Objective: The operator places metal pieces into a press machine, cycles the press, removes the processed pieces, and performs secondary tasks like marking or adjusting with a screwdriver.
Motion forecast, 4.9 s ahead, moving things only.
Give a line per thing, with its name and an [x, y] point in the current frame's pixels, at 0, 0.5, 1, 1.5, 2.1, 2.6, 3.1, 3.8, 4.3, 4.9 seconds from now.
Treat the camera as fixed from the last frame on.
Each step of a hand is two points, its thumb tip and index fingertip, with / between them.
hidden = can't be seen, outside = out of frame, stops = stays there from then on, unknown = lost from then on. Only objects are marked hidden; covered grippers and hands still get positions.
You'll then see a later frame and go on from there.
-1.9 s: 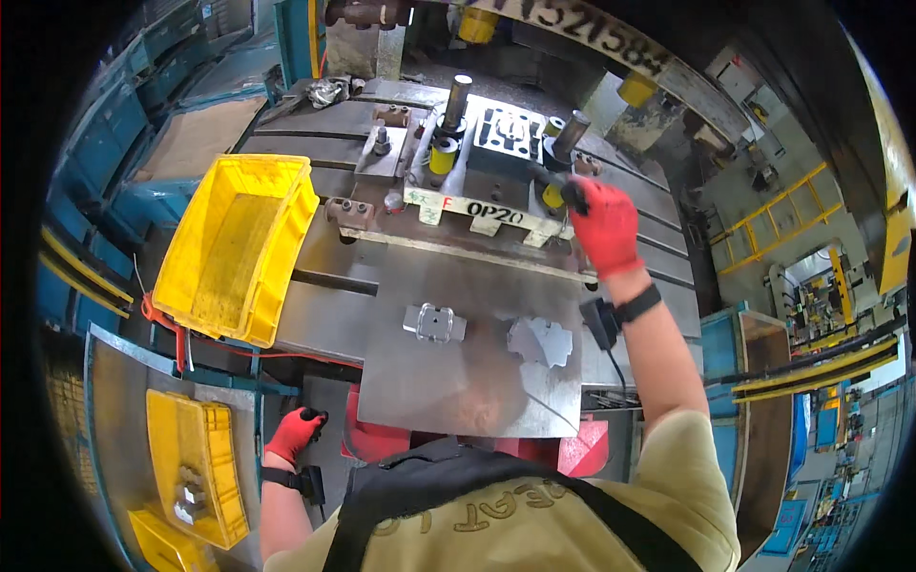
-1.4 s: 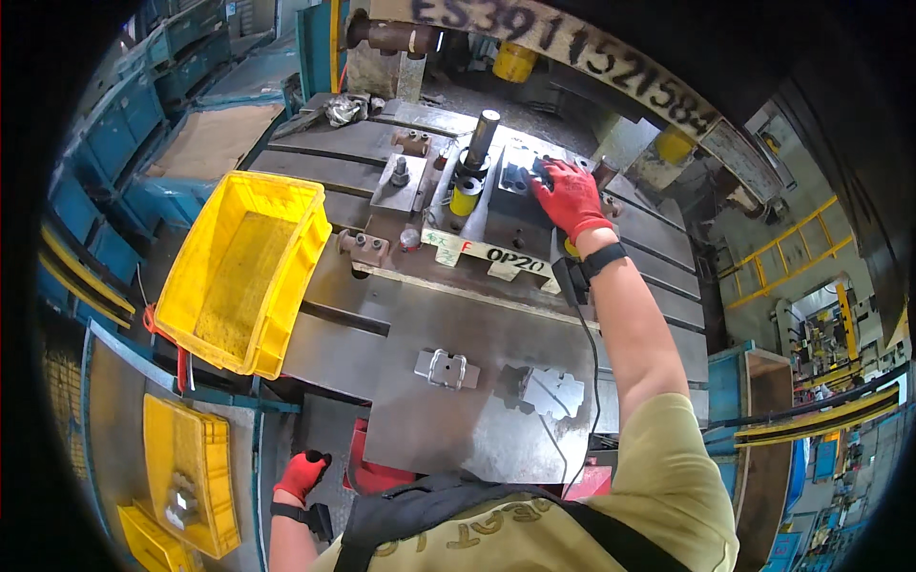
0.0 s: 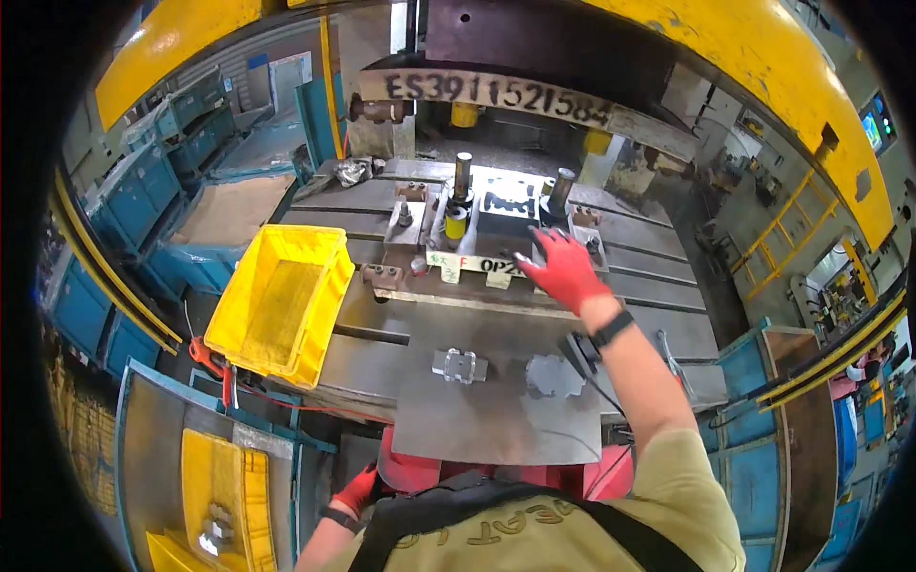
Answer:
flat metal plate: [508, 199] [505, 204] [503, 191] [503, 191] [503, 191] [503, 191] [503, 191] [504, 188] [486, 291] [459, 363]
small black pickup tool: hidden hidden hidden hidden hidden [330, 382] [455, 185] [471, 170] [430, 273] [425, 351]
left hand: [403, 477]/[404, 462] [404, 475]/[409, 468] [407, 467]/[411, 457] [396, 466]/[400, 458] [389, 467]/[394, 463] [357, 398]/[360, 392] [475, 204]/[465, 197] [488, 187]/[481, 183] [449, 291]/[453, 282] [443, 366]/[436, 340]
right hand: [533, 267]/[550, 235] [517, 238]/[533, 210] [648, 465]/[647, 474] [602, 479]/[596, 479] [588, 477]/[597, 480] [636, 432]/[659, 423] [551, 425]/[563, 393] unknown

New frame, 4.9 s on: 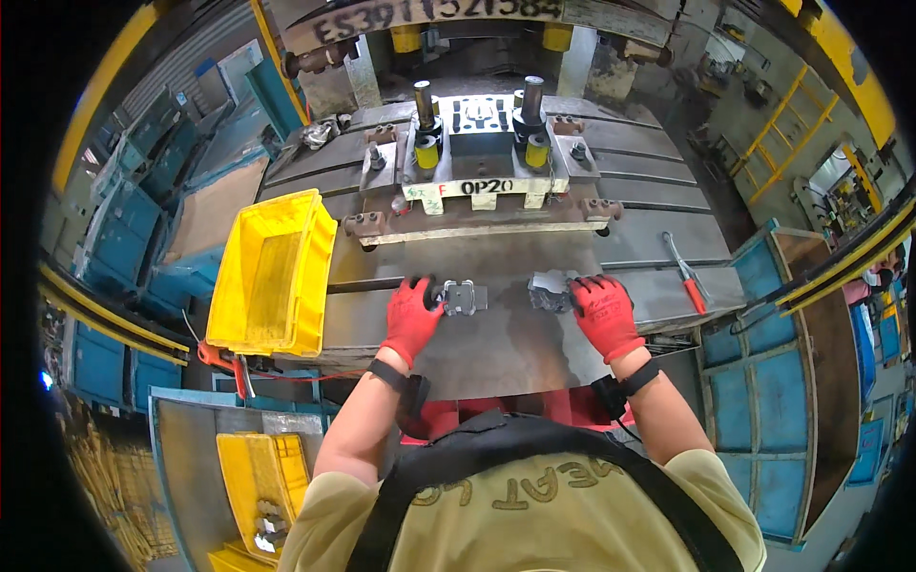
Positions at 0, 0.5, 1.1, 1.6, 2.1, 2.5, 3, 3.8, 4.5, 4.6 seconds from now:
flat metal plate: [554, 287] [555, 290] [565, 298] [571, 255] [496, 121] [492, 130] [486, 128] [488, 127] [476, 121] [476, 121]
small black pickup tool: [431, 293] [377, 332] [384, 433] [379, 419] [396, 440] [399, 440] [396, 430] [404, 439] hidden hidden
left hand: [451, 305]/[440, 280] [400, 332]/[399, 324] [398, 425]/[408, 428] [397, 412]/[403, 415] [414, 432]/[419, 437] [419, 432]/[423, 437] [416, 421]/[419, 427] [423, 431]/[423, 438] [436, 421]/[437, 406] [436, 422]/[437, 406]
right hand: [588, 310]/[583, 288] [595, 302]/[590, 288] [613, 322]/[604, 305] [610, 265]/[605, 249] [537, 124]/[534, 112] [526, 136]/[528, 130] [576, 187]/[578, 176] [500, 140]/[516, 132] [646, 395]/[638, 404] [641, 393]/[632, 401]

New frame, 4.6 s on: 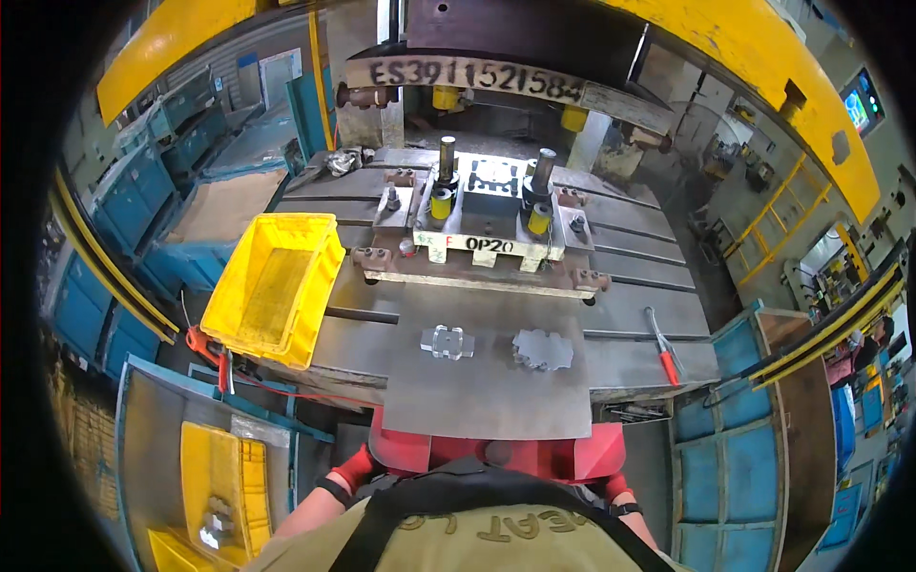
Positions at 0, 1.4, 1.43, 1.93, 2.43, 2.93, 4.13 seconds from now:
flat metal plate: [494, 177] [494, 177] [494, 177] [494, 177] [493, 183] [505, 208] [451, 345]
small black pickup tool: hidden hidden hidden [417, 206] [468, 174] [467, 191] [334, 411]
left hand: [405, 457]/[408, 443] [405, 425]/[405, 429] [399, 418]/[398, 423] [442, 218]/[447, 214] [494, 190]/[483, 186] [483, 204]/[484, 199] [353, 406]/[359, 409]
right hand: [611, 459]/[601, 466] [654, 414]/[651, 399] [653, 408]/[651, 392] [559, 395]/[566, 357] [550, 407]/[558, 380] [550, 407]/[558, 378] [582, 309]/[577, 287]

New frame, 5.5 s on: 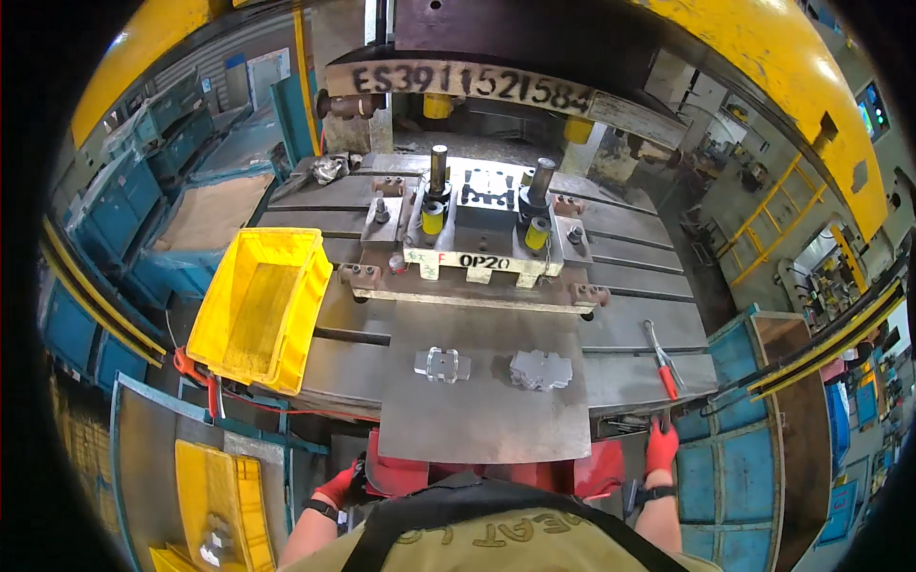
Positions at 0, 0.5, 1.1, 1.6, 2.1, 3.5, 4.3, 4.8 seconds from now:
flat metal plate: [487, 190] [487, 190] [487, 190] [487, 190] [487, 190] [444, 361] stops
small black pickup tool: hidden hidden hidden hidden [403, 216] [409, 350] [403, 350] [346, 386]
left hand: [375, 468]/[384, 471] [395, 460]/[392, 446] [402, 459]/[399, 449] [379, 449]/[373, 445] [437, 228]/[425, 224] [430, 361]/[424, 344] [426, 357]/[409, 340] [372, 388]/[371, 380]
right hand: [657, 418]/[663, 416] [609, 464]/[602, 458] [605, 449]/[595, 449] [648, 444]/[649, 448] [561, 399]/[574, 364] [566, 400]/[573, 369] [563, 395]/[563, 364] [579, 380]/[578, 351]

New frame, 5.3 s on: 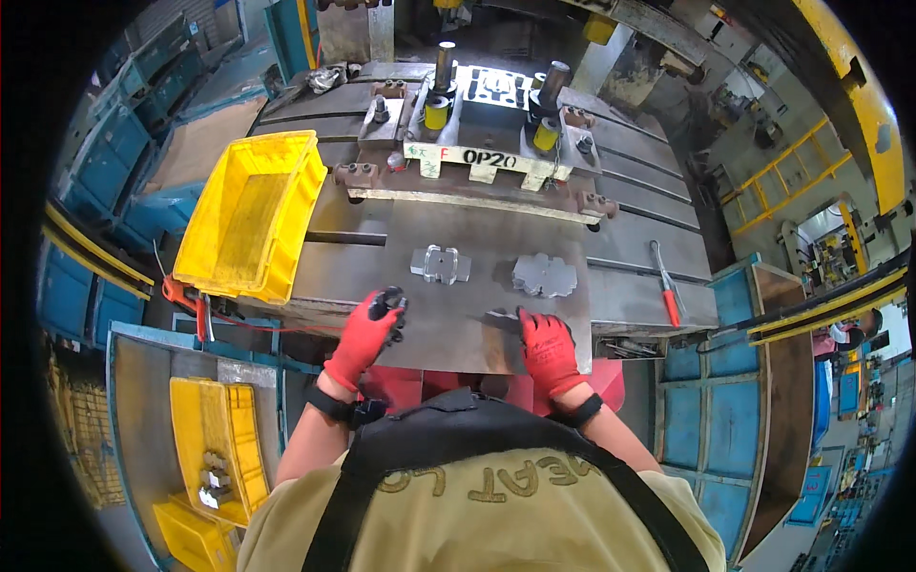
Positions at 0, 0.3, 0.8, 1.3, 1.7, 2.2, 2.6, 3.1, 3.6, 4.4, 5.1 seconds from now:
flat metal plate: [504, 316] [497, 315] [497, 312] [500, 308] [488, 315] [482, 320] [480, 304] [500, 296] [491, 302] [541, 248] [534, 272]
small black pickup tool: [385, 303] [422, 328] [436, 335] [435, 330] [443, 304] [440, 308] [451, 313] [463, 306] [453, 302] [417, 271] [312, 328]
left hand: [408, 310]/[410, 296] [449, 340]/[448, 317] [460, 350]/[456, 319] [458, 345]/[458, 316] [468, 322]/[462, 289] [465, 324]/[457, 293] [472, 287]/[497, 300] [477, 280]/[488, 286] [473, 310]/[489, 291] [446, 297]/[438, 250] [329, 334]/[331, 321]
right hand: [540, 343]/[536, 312] [536, 346]/[529, 313] [533, 335]/[524, 312] [530, 337]/[530, 307] [522, 342]/[518, 301] [521, 344]/[514, 303] [523, 334]/[524, 296] [551, 312]/[535, 305] [549, 326]/[540, 321] [575, 289]/[574, 261] [572, 298]/[570, 275]

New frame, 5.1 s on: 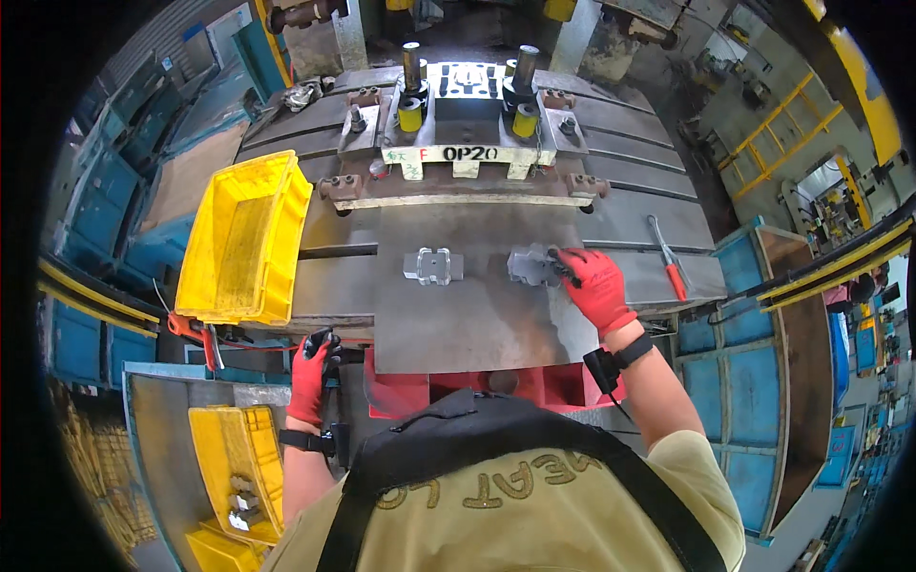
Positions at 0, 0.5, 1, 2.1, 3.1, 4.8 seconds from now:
flat metal plate: [535, 262] [518, 117] [479, 145] [476, 101] [460, 88] [460, 88]
small black pickup tool: [321, 343] [348, 394] [357, 397] [366, 402] hidden [385, 130]
left hand: [338, 348]/[339, 334] [365, 387]/[368, 387] [377, 392]/[377, 390] [387, 397]/[386, 398] [404, 386]/[403, 383] [406, 150]/[410, 144]
right hand: [575, 284]/[570, 261] [550, 136]/[548, 122] [506, 162]/[496, 131] [487, 119]/[498, 98] [606, 386]/[606, 378] [551, 317]/[554, 283]

